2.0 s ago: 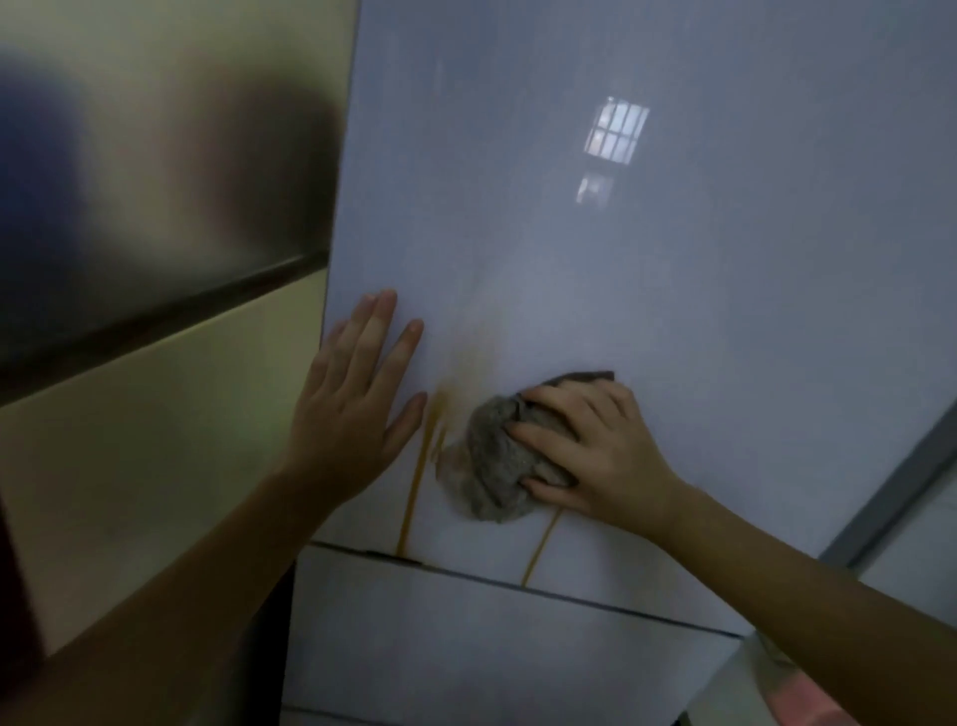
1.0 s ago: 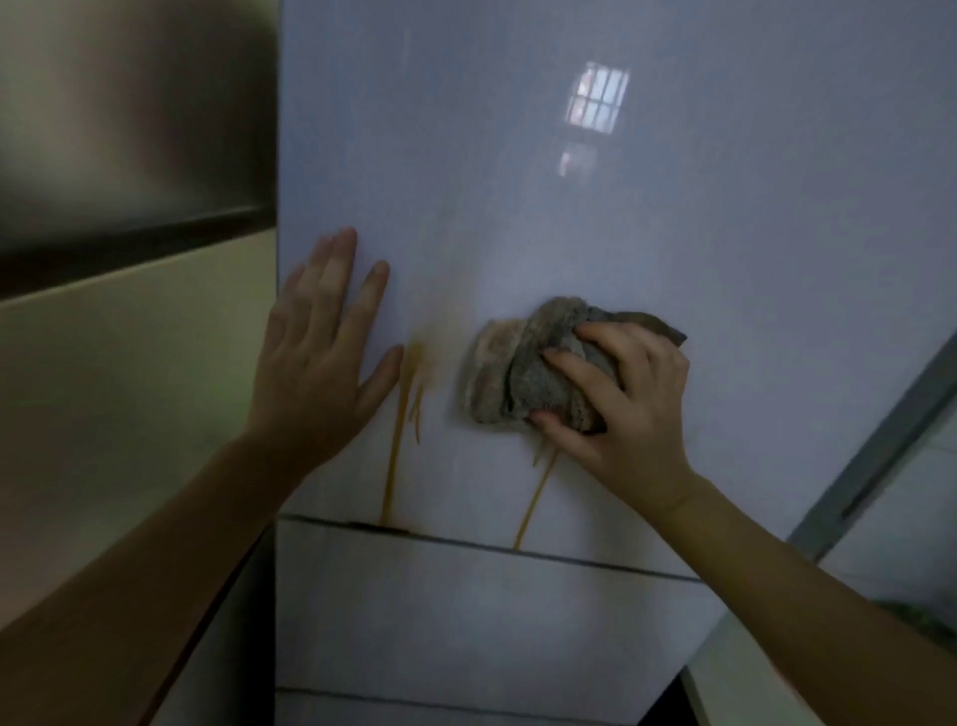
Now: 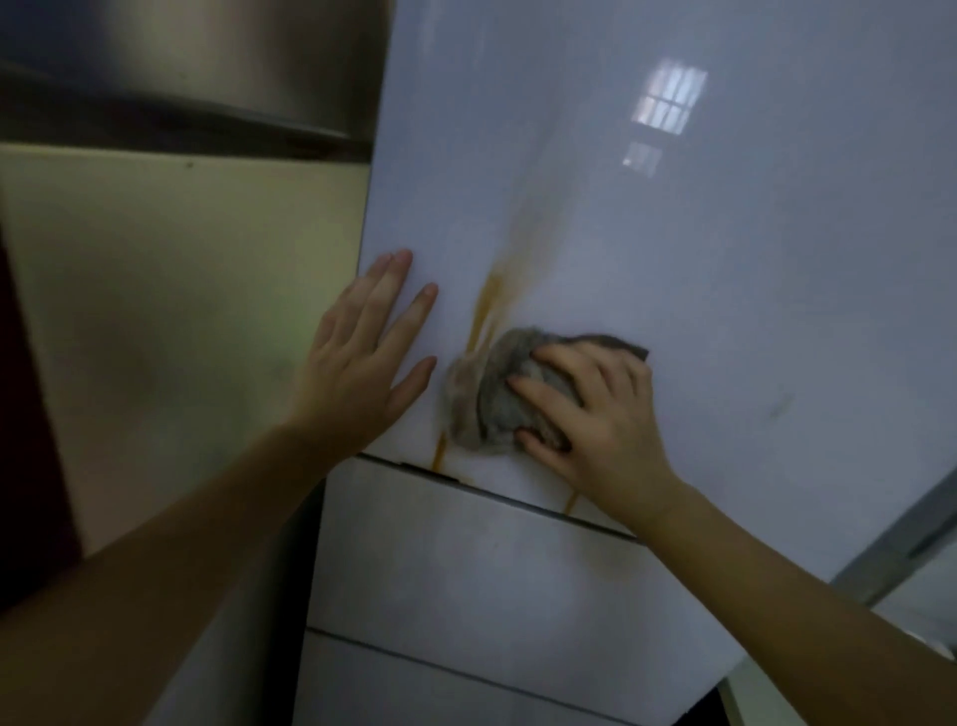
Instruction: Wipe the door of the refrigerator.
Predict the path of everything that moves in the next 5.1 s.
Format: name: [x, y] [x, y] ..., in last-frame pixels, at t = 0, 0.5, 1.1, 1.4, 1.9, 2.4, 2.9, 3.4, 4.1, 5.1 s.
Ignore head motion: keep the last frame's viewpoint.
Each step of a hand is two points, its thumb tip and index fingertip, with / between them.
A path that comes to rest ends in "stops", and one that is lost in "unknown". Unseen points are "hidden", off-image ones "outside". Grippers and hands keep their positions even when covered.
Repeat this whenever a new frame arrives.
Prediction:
gray cleaning cloth: [516, 389] [532, 151] [524, 199] [503, 416] [526, 408] [631, 475] [567, 506] [694, 411] [811, 269] [734, 467]
left hand: [429, 346]/[419, 279] [430, 350]/[420, 277] [430, 350]/[421, 278] [429, 353]/[419, 280] [432, 355]/[418, 277] [435, 355]/[417, 278] [442, 360]/[423, 280] [644, 359]/[642, 276] [630, 364]/[634, 279] [698, 337]/[701, 265]
right hand: [524, 414]/[525, 364] [541, 189]/[562, 111] [538, 229]/[560, 161] [515, 430]/[519, 386] [532, 423]/[547, 380] [627, 487]/[646, 448] [572, 517]/[583, 481] [690, 428]/[726, 378] [812, 296]/[860, 236] [730, 480]/[751, 435]

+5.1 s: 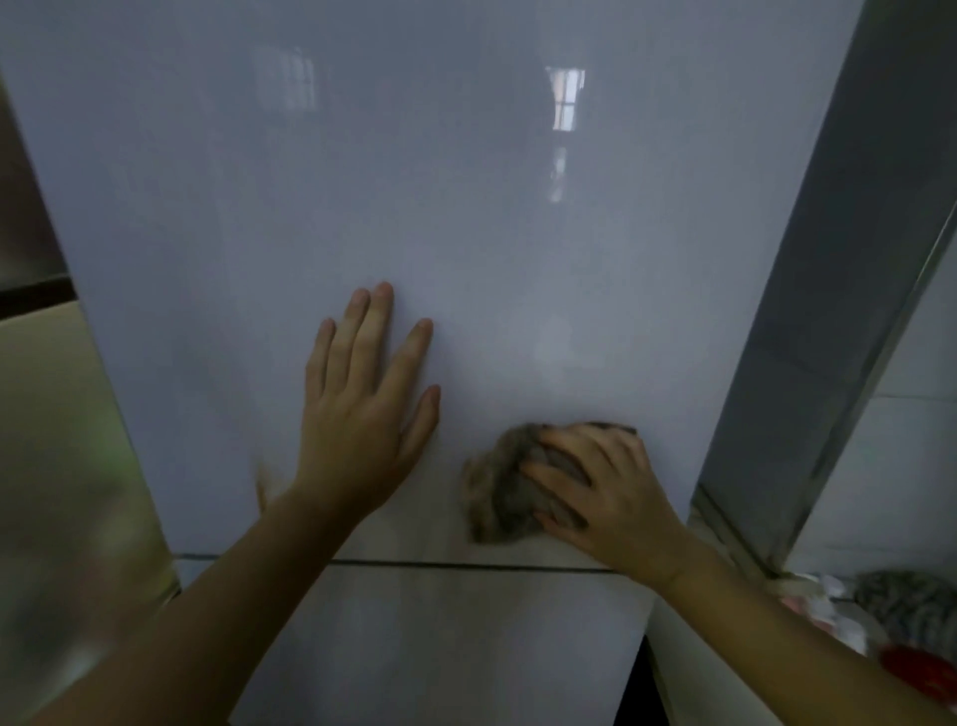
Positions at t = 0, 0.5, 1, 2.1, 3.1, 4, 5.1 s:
gray cleaning cloth: [523, 482] [562, 460] [541, 515] [329, 496] [199, 384] [210, 400] [319, 604]
left hand: [428, 381]/[412, 316] [422, 425]/[410, 365] [400, 465]/[389, 405] [204, 572]/[184, 515] [212, 566]/[191, 513] stops
right hand: [528, 493]/[527, 449] [560, 473]/[573, 427] [546, 520]/[547, 478] [345, 509]/[336, 457] [220, 407]/[216, 339] [233, 406]/[213, 346] [332, 605]/[322, 567]

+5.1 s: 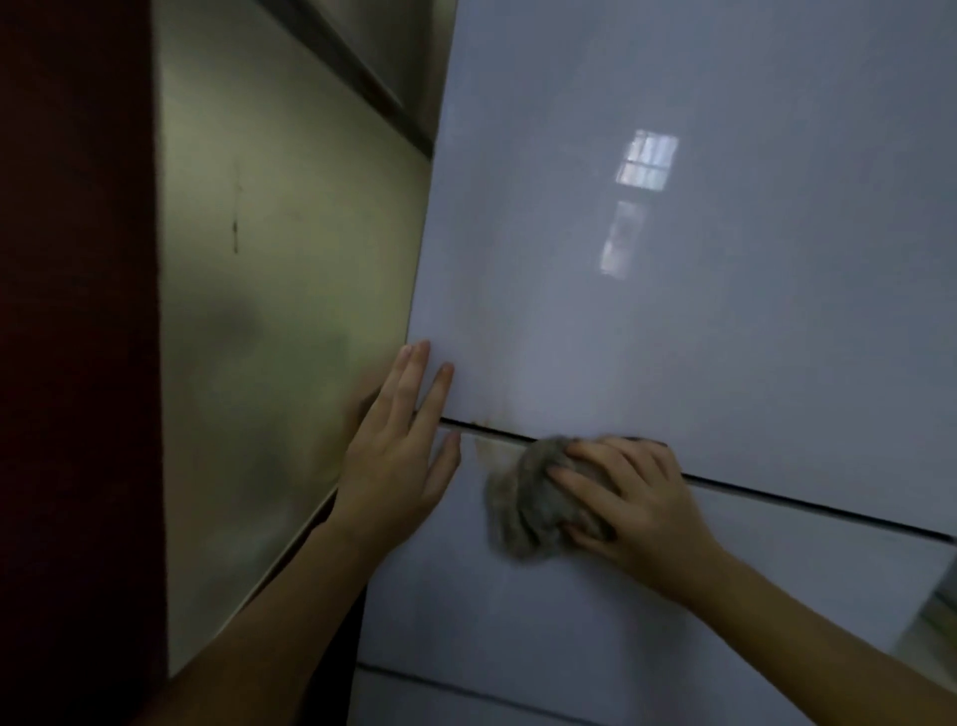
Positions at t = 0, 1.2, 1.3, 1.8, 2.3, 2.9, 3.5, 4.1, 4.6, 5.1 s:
gray cleaning cloth: [544, 498] [562, 418] [563, 332] [541, 367] [553, 425] [493, 353] outside outside outside outside
left hand: [451, 421]/[437, 360] [455, 422]/[438, 361] [455, 423]/[437, 361] [436, 421]/[423, 369] [436, 423]/[418, 367] [422, 364]/[402, 313] outside outside [591, 14]/outside outside
right hand: [557, 504]/[555, 457] [580, 415]/[581, 363] [582, 343]/[593, 284] [555, 369]/[552, 321] [571, 419]/[563, 378] [519, 352]/[507, 312] outside outside outside outside

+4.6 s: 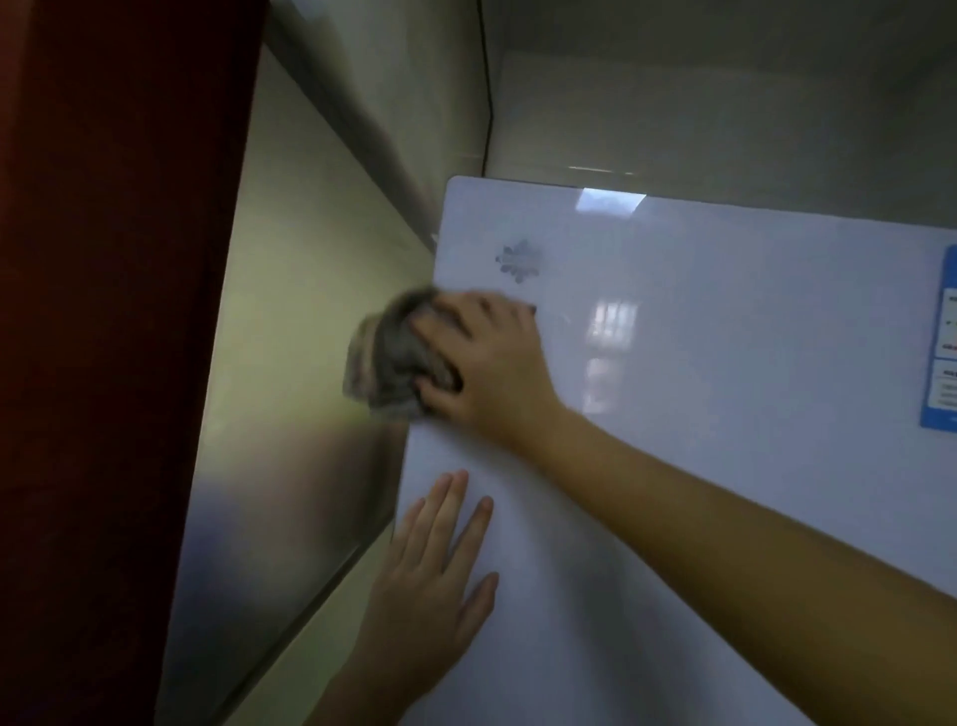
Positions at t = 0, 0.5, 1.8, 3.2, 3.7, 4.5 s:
gray cleaning cloth: [401, 353] [573, 242] [753, 319] [877, 672] [871, 475] [700, 482]
left hand: [489, 567]/[477, 500] [497, 561]/[478, 494] [523, 553]/[474, 494] [676, 561]/[645, 482] [677, 560]/[650, 483] [527, 618]/[502, 547]
right hand: [422, 373]/[427, 313] [586, 270]/[614, 210] [762, 345]/[789, 283] [900, 689]/[891, 628] [886, 496]/[905, 433] [715, 501]/[727, 446]

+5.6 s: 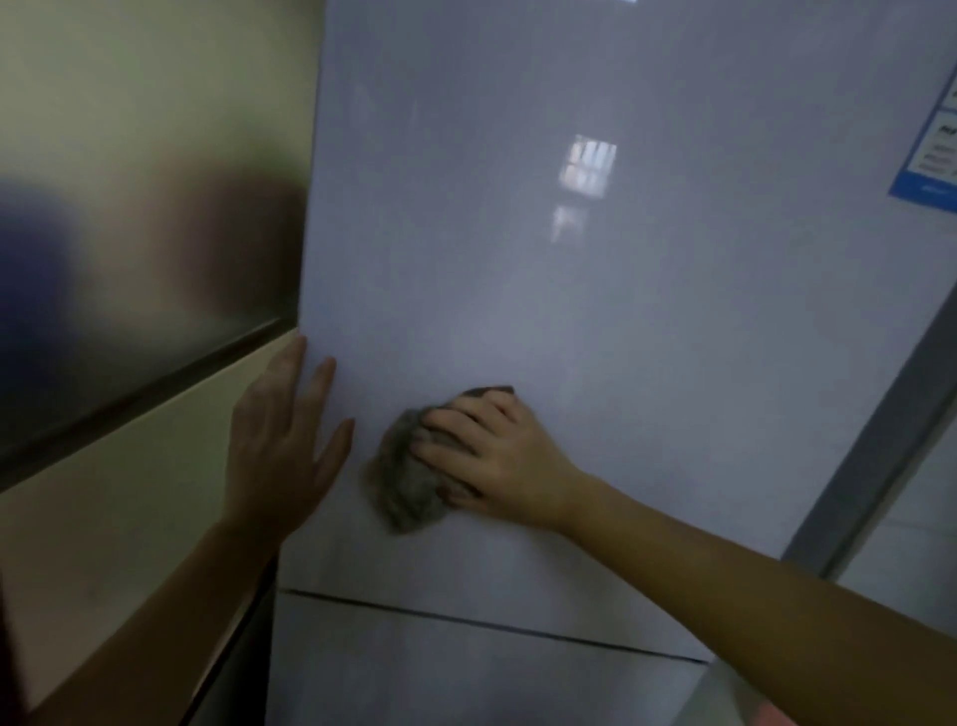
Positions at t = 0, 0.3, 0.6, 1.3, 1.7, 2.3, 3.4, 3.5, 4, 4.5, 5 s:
gray cleaning cloth: [419, 467] [416, 272] [346, 355] [337, 374] [360, 555] [321, 492] [540, 595] [583, 522] [603, 648] [747, 421] [622, 639]
left hand: [345, 412]/[316, 355] [343, 481]/[313, 426] [345, 494]/[311, 436] [333, 532]/[299, 474] [309, 611]/[280, 563] [314, 627]/[286, 575] [438, 524]/[410, 466] [483, 518]/[464, 459] [550, 495]/[538, 438] [555, 503]/[540, 439] [564, 538]/[559, 488]
right hand: [435, 464]/[426, 430] [441, 290]/[445, 222] [375, 363]/[372, 304] [361, 387]/[369, 332] [375, 557]/[376, 522] [343, 507]/[348, 460] [551, 600]/[553, 559] [596, 532]/[609, 487] [612, 647]/[607, 624] [757, 437]/[791, 386] [634, 637]/[629, 610]

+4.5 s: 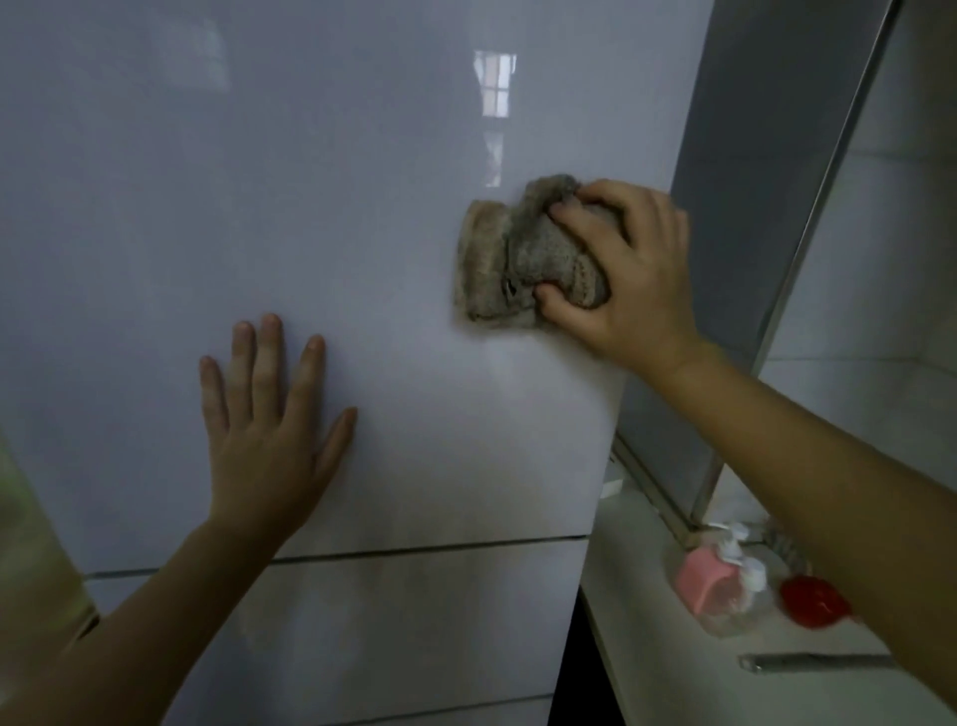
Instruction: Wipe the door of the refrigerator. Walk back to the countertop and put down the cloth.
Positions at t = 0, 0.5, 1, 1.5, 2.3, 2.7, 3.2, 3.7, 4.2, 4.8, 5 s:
gray cleaning cloth: [529, 257] [479, 534] [530, 353] [510, 539] outside outside hidden hidden hidden hidden hidden
left hand: [345, 405]/[303, 335] [364, 441]/[343, 386] [390, 422]/[368, 360] [395, 521]/[387, 466] outside outside outside unknown
right hand: [543, 273]/[566, 202] [493, 529]/[485, 503] [537, 374]/[559, 312] [523, 553]/[532, 515] outside unknown

